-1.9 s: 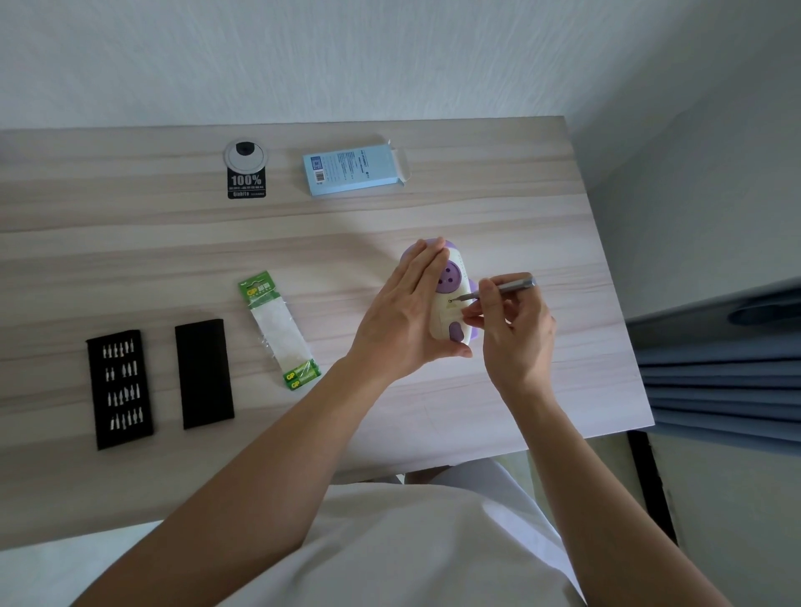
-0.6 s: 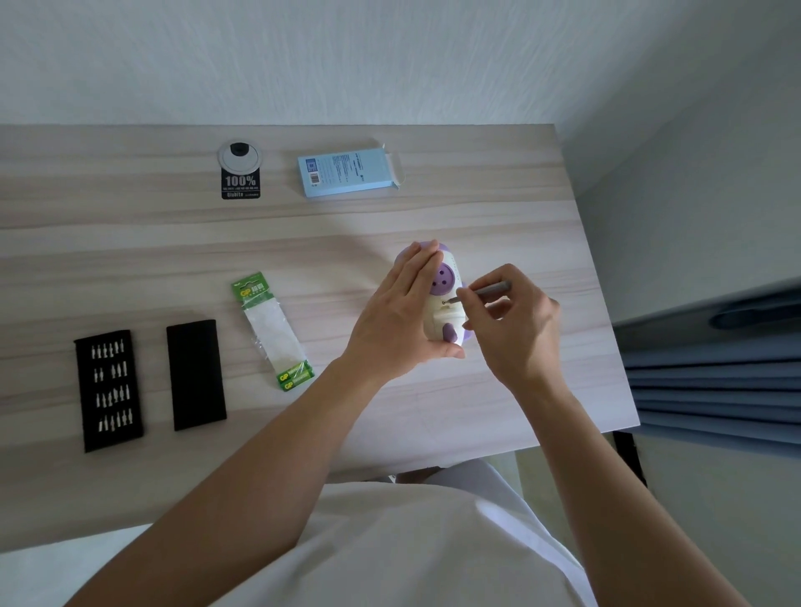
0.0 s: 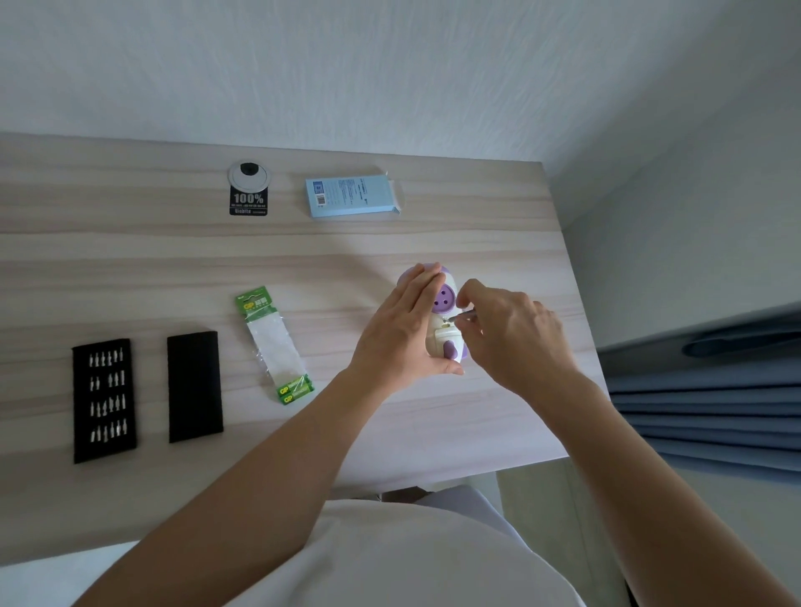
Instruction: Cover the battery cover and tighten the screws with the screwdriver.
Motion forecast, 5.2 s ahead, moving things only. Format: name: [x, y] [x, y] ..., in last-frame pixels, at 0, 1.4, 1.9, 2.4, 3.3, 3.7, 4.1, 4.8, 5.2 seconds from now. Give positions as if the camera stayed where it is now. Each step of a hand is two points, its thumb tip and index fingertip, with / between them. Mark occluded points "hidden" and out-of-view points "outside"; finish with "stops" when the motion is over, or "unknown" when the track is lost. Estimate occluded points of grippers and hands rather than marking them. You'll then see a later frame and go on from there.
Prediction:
left hand: [459, 369]/[435, 276] [443, 331]/[440, 278] stops

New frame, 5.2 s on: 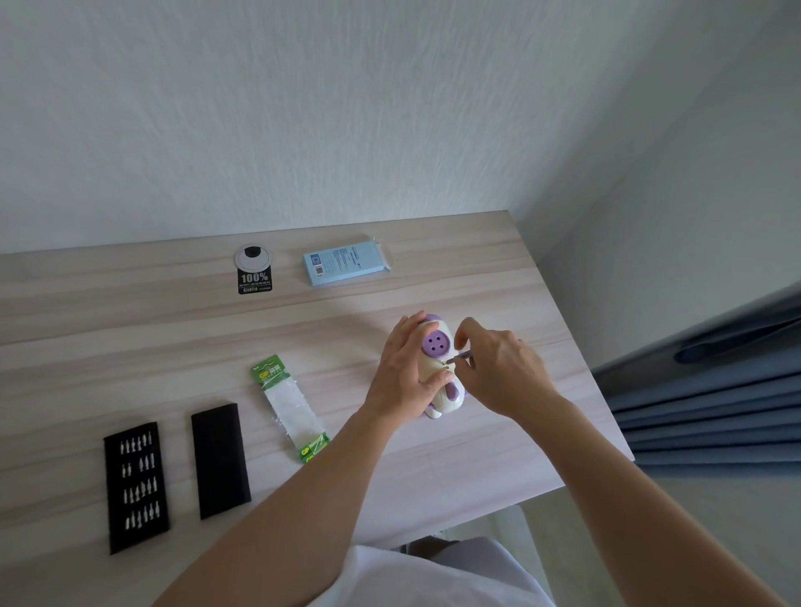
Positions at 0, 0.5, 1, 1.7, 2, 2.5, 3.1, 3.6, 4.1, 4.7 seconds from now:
right hand: [460, 354]/[463, 349] [465, 353]/[474, 348] [464, 357]/[467, 350] [448, 347]/[476, 356] [457, 353]/[466, 346] [452, 352]/[472, 353] [469, 356]/[483, 360] [467, 370]/[472, 367] [457, 359]/[465, 355] [451, 347]/[476, 357]

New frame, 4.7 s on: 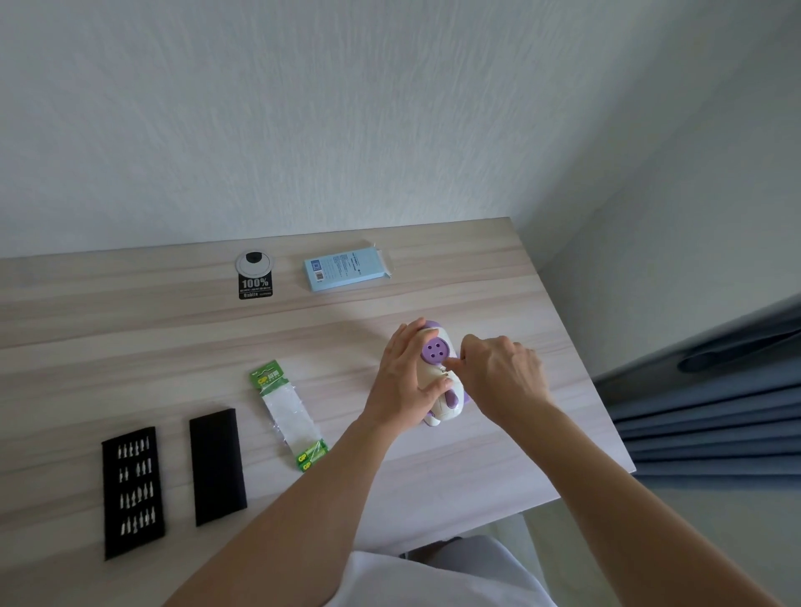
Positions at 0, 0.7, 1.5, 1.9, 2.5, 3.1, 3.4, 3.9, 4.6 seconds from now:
silver screwdriver handle: [461, 365] [457, 365] [457, 364] [459, 364] hidden hidden hidden [473, 360] [482, 337]
small metal screwdriver bit: hidden hidden hidden hidden hidden hidden hidden [457, 368] [476, 329]
left hand: [445, 382]/[437, 333] [447, 383]/[438, 335] [445, 382]/[437, 334] [446, 382]/[436, 335] [446, 383]/[437, 335] [445, 382]/[436, 334] [445, 385]/[441, 338] [450, 384]/[439, 337] [501, 333]/[502, 339]
right hand: [449, 355]/[474, 366] [457, 362]/[464, 362] [455, 360]/[466, 362] [455, 360]/[468, 362] [450, 353]/[478, 374] [450, 357]/[473, 369] [455, 366]/[467, 365] [474, 349]/[485, 370] [501, 354]/[489, 359]

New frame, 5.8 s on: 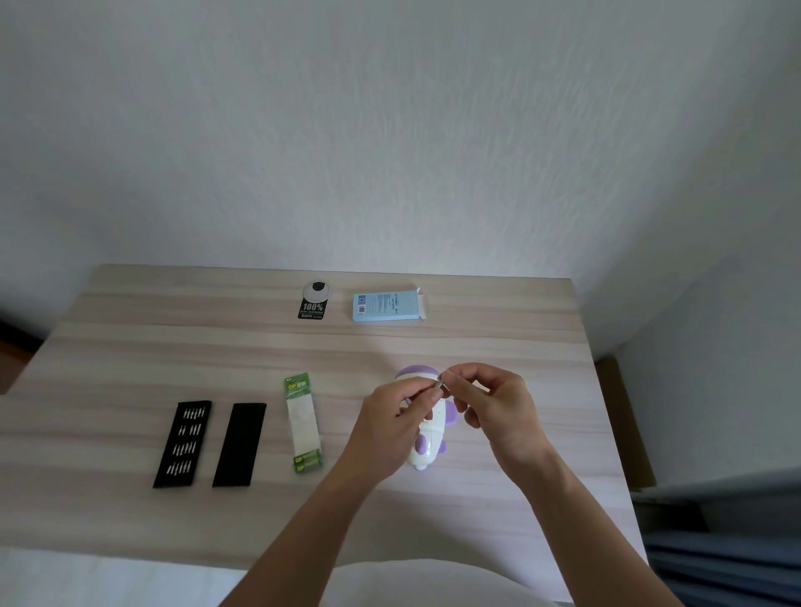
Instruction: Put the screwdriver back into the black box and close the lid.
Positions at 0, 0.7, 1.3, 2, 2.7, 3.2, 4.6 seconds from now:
silver screwdriver handle: [425, 393] [296, 433] [111, 428] [142, 430] [149, 393] [152, 359] [141, 374]
black screwdriver bit tray: [183, 443] [183, 443] [183, 443] [181, 441] [188, 408] [203, 373] [196, 391]
small metal screwdriver bit: [442, 383] hidden hidden hidden hidden hidden [173, 370]
left hand: [430, 390]/[446, 400] [308, 428]/[321, 430] [122, 425]/[134, 428] [149, 417]/[164, 440] [162, 391]/[174, 390] [168, 355]/[184, 352] [159, 373]/[174, 361]
right hand: [445, 381]/[441, 387] [364, 400]/[364, 400] [181, 424]/[181, 425] [186, 430]/[183, 435] [194, 395]/[190, 397] [203, 362]/[195, 361] [182, 365]/[172, 371]

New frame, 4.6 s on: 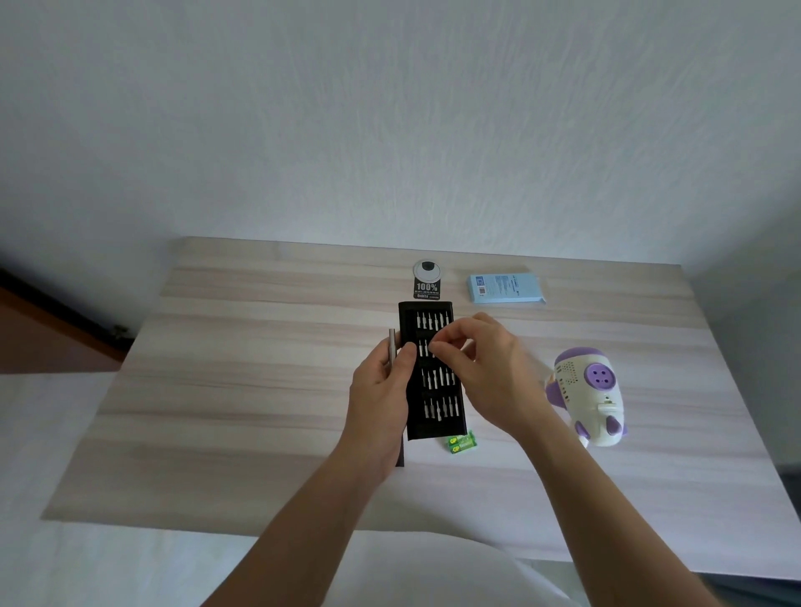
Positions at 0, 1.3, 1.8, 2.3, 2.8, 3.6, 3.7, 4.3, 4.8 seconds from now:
silver screwdriver handle: [392, 350] [382, 352] [387, 356] [383, 360] [382, 386] [406, 367] [415, 358] [418, 366] [412, 372]
black screwdriver bit tray: [432, 369] [427, 373] [430, 377] [422, 383] [430, 376] [446, 379] [444, 379] [434, 376] [431, 382]
left hand: [410, 349]/[429, 337] [403, 350]/[422, 340] [406, 355]/[425, 346] [400, 359]/[420, 352] [390, 372]/[414, 362] [412, 366]/[415, 362] [416, 364]/[416, 362] [426, 366]/[411, 360] [414, 356]/[421, 368]
right hand: [433, 341]/[435, 347] [425, 354]/[419, 341] [426, 358]/[420, 345] [420, 365]/[415, 354] [436, 359]/[433, 355] [450, 357]/[453, 352] [448, 357]/[452, 352] [440, 358]/[441, 353] [436, 361]/[433, 353]

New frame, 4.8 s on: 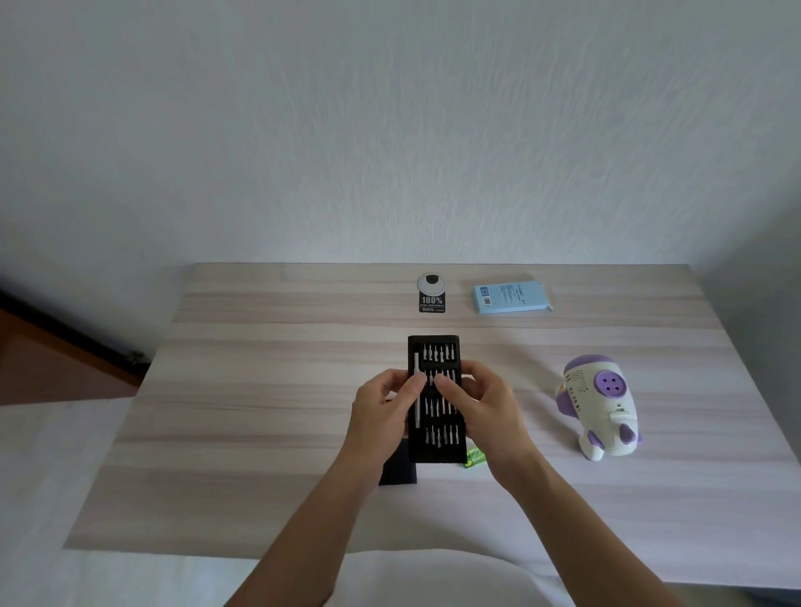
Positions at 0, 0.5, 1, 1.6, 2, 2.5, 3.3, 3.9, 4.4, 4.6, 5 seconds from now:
silver screwdriver handle: [417, 389] [397, 402] [337, 430] [318, 435] [317, 433] [317, 435] [342, 366] [356, 350] [358, 354] stops
black screwdriver bit tray: [437, 398] [417, 409] [351, 436] [328, 439] [329, 437] [329, 439] [356, 366] [371, 352] [375, 357] stops
black case cover: [399, 466] [399, 466] [399, 466] [399, 466] [400, 444] [402, 449] [397, 407] [404, 410] [404, 418] [402, 421] [405, 427]
left hand: [419, 374]/[426, 385] [401, 402]/[411, 397] [337, 437]/[342, 426] [320, 439]/[318, 434] [320, 439]/[319, 434] [320, 442]/[320, 439] [344, 367]/[360, 358] [375, 366]/[375, 340] [381, 381]/[383, 358] [382, 384]/[367, 345] [391, 386]/[349, 310]
right hand: [440, 378]/[438, 369] [419, 389]/[414, 385] [355, 434]/[359, 425] [330, 437]/[344, 430] [378, 421]/[415, 421] [374, 430]/[411, 428] [391, 385]/[393, 354] [399, 386]/[407, 357] [397, 395]/[409, 403] [396, 398]/[410, 414] [404, 401]/[402, 420]

